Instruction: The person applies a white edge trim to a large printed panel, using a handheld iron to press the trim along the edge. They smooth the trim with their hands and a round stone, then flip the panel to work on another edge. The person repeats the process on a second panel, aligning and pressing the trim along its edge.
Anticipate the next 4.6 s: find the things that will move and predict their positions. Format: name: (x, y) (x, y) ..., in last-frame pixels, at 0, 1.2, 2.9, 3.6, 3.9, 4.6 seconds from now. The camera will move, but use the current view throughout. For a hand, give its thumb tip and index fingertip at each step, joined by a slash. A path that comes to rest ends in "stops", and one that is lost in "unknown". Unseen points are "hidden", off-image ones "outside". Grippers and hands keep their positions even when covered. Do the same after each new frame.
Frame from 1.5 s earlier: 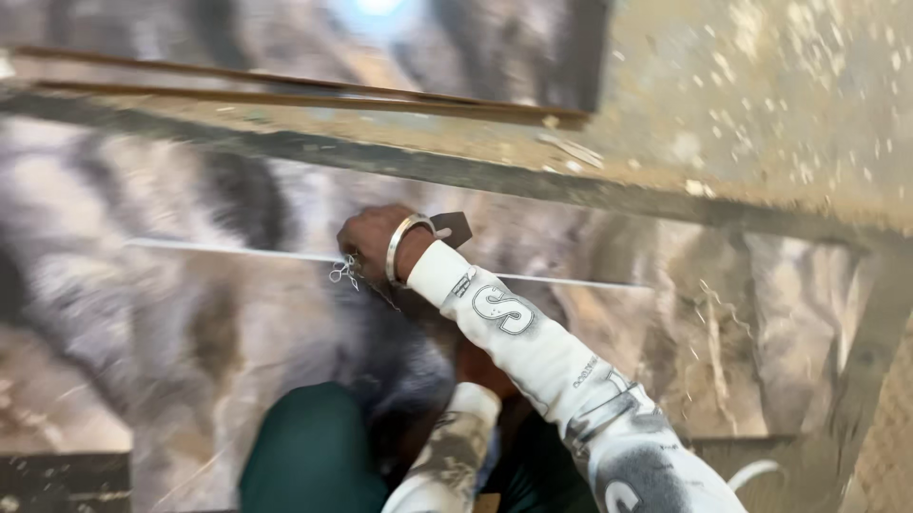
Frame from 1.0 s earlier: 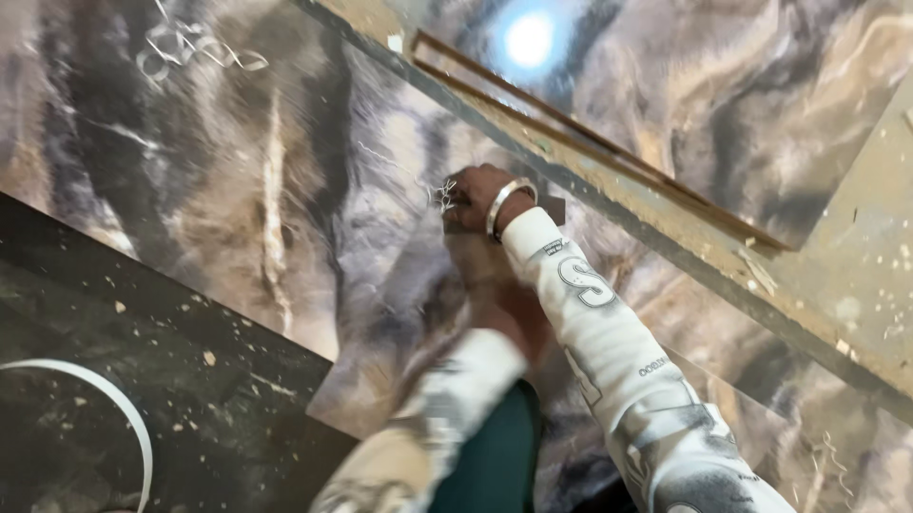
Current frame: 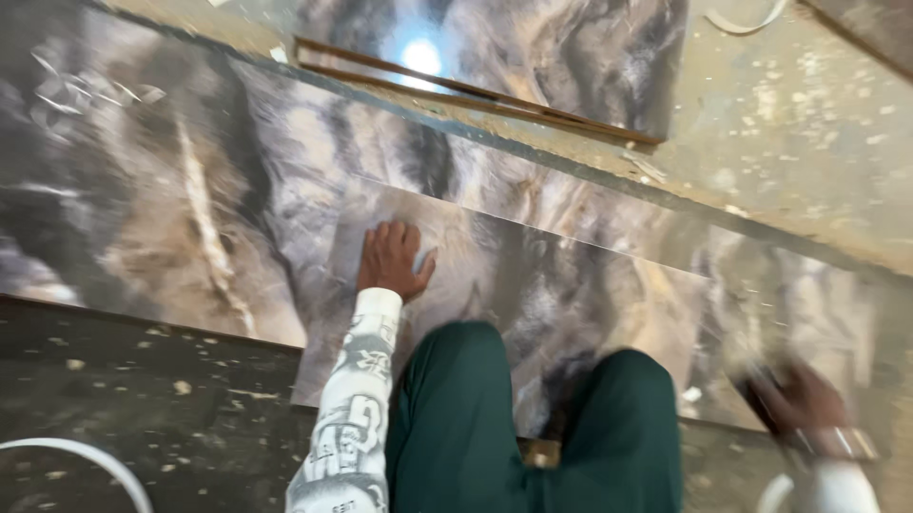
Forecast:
short marble-print panel with white edge trim: (514, 321) (479, 356) (524, 462) (541, 510) (545, 448) (545, 481)
left hand: (433, 253)/(412, 239) (295, 300)/(273, 296) (201, 334)/(197, 313) outside (294, 489)/(265, 488) outside
right hand: (736, 377)/(760, 369) (653, 390)/(659, 404) (780, 490)/(797, 452) (572, 415)/(615, 418) (560, 428)/(613, 430) (560, 485)/(604, 440)

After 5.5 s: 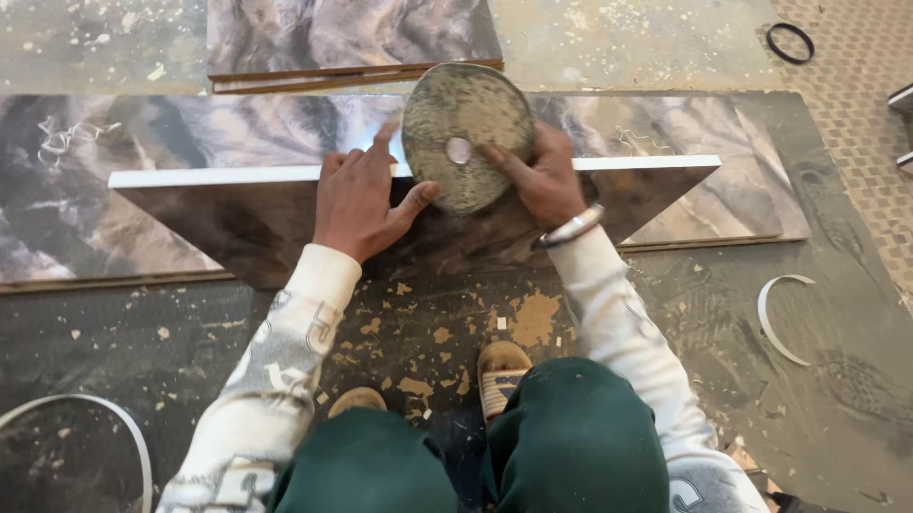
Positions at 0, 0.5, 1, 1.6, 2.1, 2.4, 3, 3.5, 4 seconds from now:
short marble-print panel with white edge trim: (421, 221) (402, 220) (414, 227) (419, 228) (416, 212) (429, 219) (433, 230) (440, 241) (426, 216)
round sanding disc, orange on one side: (465, 138) (623, 148) (631, 159) (603, 146) (558, 165) (491, 177) (501, 185) (523, 187) (630, 142)
left hand: (441, 189)/(389, 119) (441, 209)/(388, 187) (427, 218)/(382, 195) (405, 229)/(379, 184) (461, 199)/(430, 169) (438, 197)/(420, 178) (439, 209)/(424, 183) (454, 228)/(418, 197) (453, 197)/(416, 176)
right hand: (489, 149)/(489, 130) (621, 179)/(621, 164) (642, 173)/(650, 143) (609, 141)/(629, 108) (551, 136)/(572, 146) (496, 168)/(510, 166) (475, 186)/(490, 195) (478, 153)/(481, 156) (607, 102)/(614, 121)

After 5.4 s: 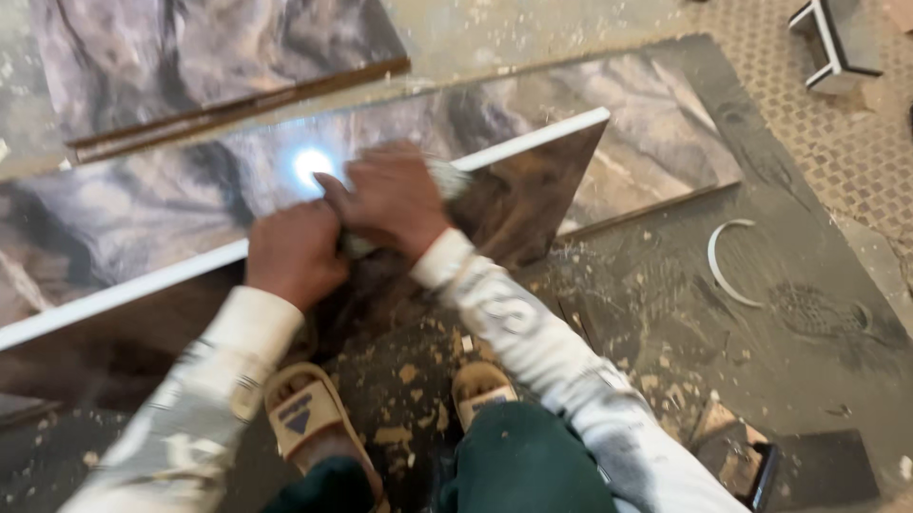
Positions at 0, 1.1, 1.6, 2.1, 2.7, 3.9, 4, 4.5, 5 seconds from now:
short marble-print panel with white edge trim: (335, 278) (347, 259) (358, 252) (367, 253) (359, 258) (376, 273) (379, 275) (390, 276) (417, 257)
round sanding disc, orange on one side: (399, 202) (117, 302) (229, 235) (400, 180) (120, 283) (468, 116) (445, 143) (479, 175) outside
left hand: (357, 250)/(329, 223) outside/(22, 295) outside/(22, 296) outside outside/(14, 288) (107, 334)/(89, 320) (114, 331)/(119, 339) (126, 330)/(111, 325) (122, 321)/(94, 322)
right hand: (349, 180)/(366, 183) (79, 291)/(40, 286) (99, 241)/(156, 227) (345, 139)/(379, 139) (27, 282)/(99, 267) (452, 109)/(448, 80) (438, 144)/(437, 110) (459, 188)/(462, 167) outside

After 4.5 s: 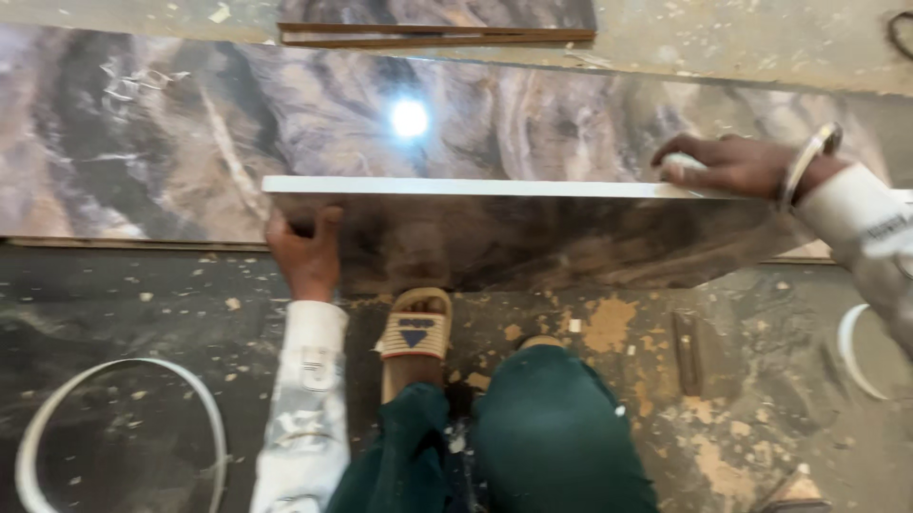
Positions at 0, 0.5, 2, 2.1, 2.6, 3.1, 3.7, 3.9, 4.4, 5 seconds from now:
short marble-print panel with white edge trim: (571, 235) (611, 226) (621, 234) (621, 237) (600, 232) (570, 256) (546, 263) (540, 260) (551, 250) (548, 250)
round sanding disc, orange on one side: (685, 168) (215, 181) (273, 174) (305, 193) (425, 174) (713, 226) (620, 224) (526, 223) (796, 236) (795, 233)
left hand: (341, 202)/(315, 194) (331, 193)/(304, 186) (338, 195)/(315, 191) (326, 192)/(317, 199) (346, 178)/(327, 169) (332, 194)/(321, 196) (531, 261)/(479, 208) (524, 251)/(473, 208) (530, 248)/(466, 212) (520, 243)/(459, 208)
right hand: (666, 174)/(659, 156) (201, 198)/(195, 165) (254, 207)/(305, 192) (302, 213)/(329, 191) (417, 212)/(409, 157) (705, 267)/(669, 203) (619, 258)/(605, 229) (557, 254)/(546, 208) (779, 260)/(773, 219) (780, 263)/(775, 236)

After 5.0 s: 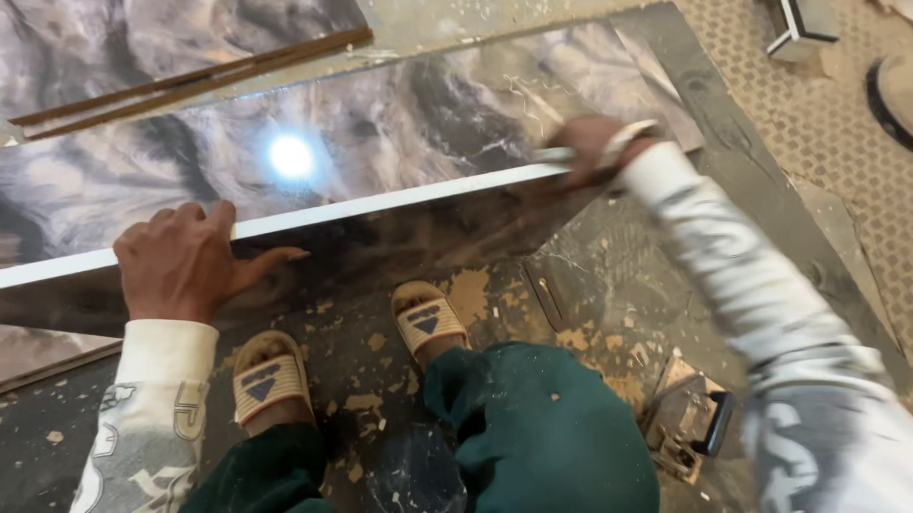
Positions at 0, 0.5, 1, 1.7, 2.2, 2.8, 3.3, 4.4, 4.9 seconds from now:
short marble-print panel with white edge trim: (328, 256) (323, 259) (282, 266) (286, 244) (269, 248) (319, 269) (323, 251) (265, 139) (161, 35)
round sanding disc, orange on one side: (556, 157) (600, 147) (284, 213) (419, 177) outside (509, 196) (629, 261) (538, 270) (538, 270)
left hand: (288, 261)/(207, 250) (291, 264)/(207, 248) (272, 252)/(203, 194) (141, 268)/(18, 286) (102, 267)/(12, 264) (86, 296)/(10, 297) (73, 292)/(25, 281) (104, 200)/(103, 247) outside
right hand: (551, 189)/(548, 165) (581, 187)/(589, 164) (324, 229)/(290, 203) (432, 213)/(408, 171) outside (505, 222)/(489, 193) (609, 246)/(634, 206) (468, 113)/(502, 139) (384, 56)/(417, 54)

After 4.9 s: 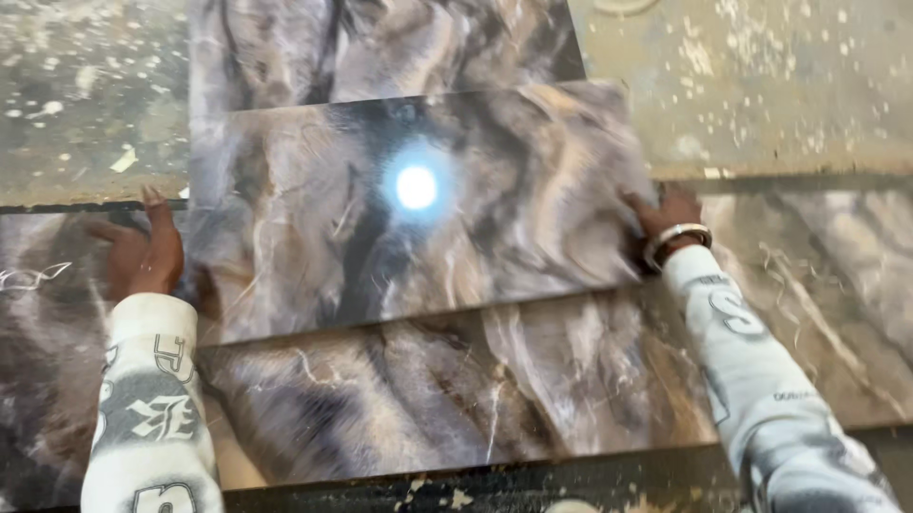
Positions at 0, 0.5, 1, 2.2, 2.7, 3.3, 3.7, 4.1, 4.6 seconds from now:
short marble-print panel with white edge trim: (421, 207) (393, 184) (374, 92) (377, 126) stops
long marble-print panel: (399, 399) (399, 399) (399, 399) (399, 399) (399, 399) (399, 399) (399, 399) (403, 331) (384, 329)
left hand: (148, 186)/(96, 225) (346, 333)/(311, 304) (341, 330)/(315, 317) (343, 321)/(314, 315) (417, 462)/(382, 416) outside/(410, 469) (464, 488)/(463, 394) (473, 472)/(470, 397) (475, 475)/(469, 403)
right hand: (622, 190)/(657, 187) (432, 301)/(430, 241) (403, 211)/(407, 155) (545, 365)/(539, 321) outside/(694, 471) outside (524, 402)/(518, 323) (448, 294)/(449, 211) (458, 279)/(471, 191)

